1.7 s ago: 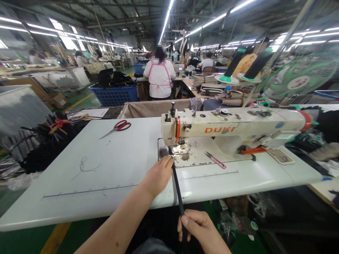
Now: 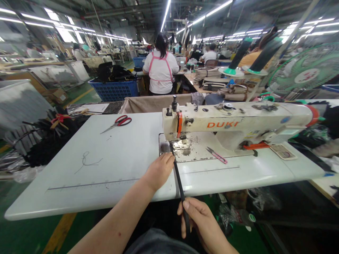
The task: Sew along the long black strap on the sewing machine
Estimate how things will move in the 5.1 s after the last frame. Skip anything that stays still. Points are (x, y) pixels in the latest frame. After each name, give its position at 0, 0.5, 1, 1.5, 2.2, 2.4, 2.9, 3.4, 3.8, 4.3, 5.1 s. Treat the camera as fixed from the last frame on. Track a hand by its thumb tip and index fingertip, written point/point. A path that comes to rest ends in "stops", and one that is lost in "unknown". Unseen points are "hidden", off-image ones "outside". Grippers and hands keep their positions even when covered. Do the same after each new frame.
right hand: (183, 199)/(178, 214) (184, 196)/(178, 202) (178, 216)/(181, 224) (182, 206)/(179, 222) (182, 208)/(180, 223) (182, 207)/(180, 222) (182, 208)/(180, 222) (180, 205)/(177, 210) (181, 206)/(179, 219) (182, 203)/(179, 218) (182, 207)/(180, 221)

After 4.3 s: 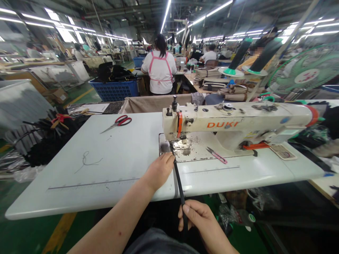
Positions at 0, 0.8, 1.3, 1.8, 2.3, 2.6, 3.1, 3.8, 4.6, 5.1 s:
right hand: (181, 203)/(179, 217) (182, 207)/(180, 220) (177, 204)/(176, 208) (178, 206)/(174, 215) (182, 207)/(180, 227) (183, 207)/(180, 226) (179, 214)/(180, 224) (181, 207)/(177, 222) (181, 205)/(179, 222) (179, 217)/(181, 227)

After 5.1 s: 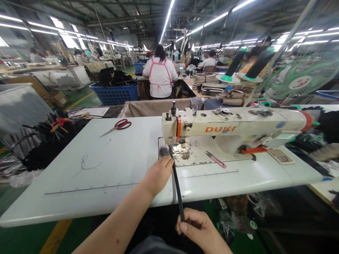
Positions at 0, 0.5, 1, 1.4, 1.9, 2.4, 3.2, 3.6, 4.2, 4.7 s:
right hand: (178, 223)/(180, 234) (179, 212)/(177, 227) (181, 217)/(178, 236) (181, 217)/(178, 236) (181, 215)/(179, 235) (178, 213)/(175, 216) (179, 218)/(177, 237) (180, 214)/(178, 232) (180, 223)/(180, 239) (179, 212)/(176, 221)

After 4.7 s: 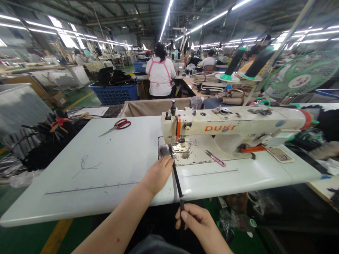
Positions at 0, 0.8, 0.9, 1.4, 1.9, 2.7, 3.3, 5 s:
long black strap: (180, 189) (179, 190) (179, 190) (179, 189) (179, 189) (179, 189) (179, 189) (178, 178)
right hand: (179, 210)/(176, 220) (182, 212)/(179, 217) (182, 211)/(179, 215) (182, 213)/(179, 220) (177, 213)/(176, 212) (181, 211)/(180, 226) (182, 211)/(181, 225) unknown

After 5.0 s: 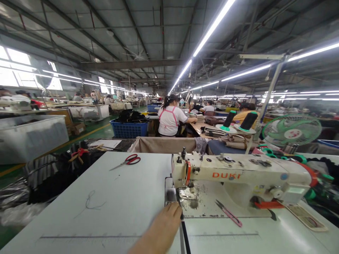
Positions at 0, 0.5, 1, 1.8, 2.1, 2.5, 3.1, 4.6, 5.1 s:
long black strap: (185, 237) (187, 251) (187, 252) outside outside outside (188, 252) stops

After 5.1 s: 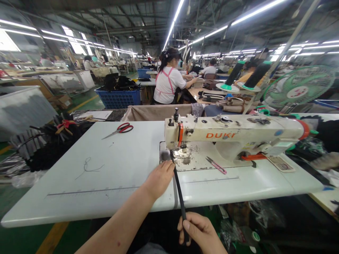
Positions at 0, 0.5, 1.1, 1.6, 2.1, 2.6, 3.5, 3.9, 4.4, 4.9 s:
right hand: (182, 219)/(179, 232) (179, 212)/(175, 219) (181, 223)/(179, 241) (182, 219)/(180, 239) (182, 221)/(180, 239) (181, 214)/(176, 223) (181, 219)/(180, 238) (181, 218)/(179, 237) (180, 229)/(181, 239) (180, 217)/(178, 231)

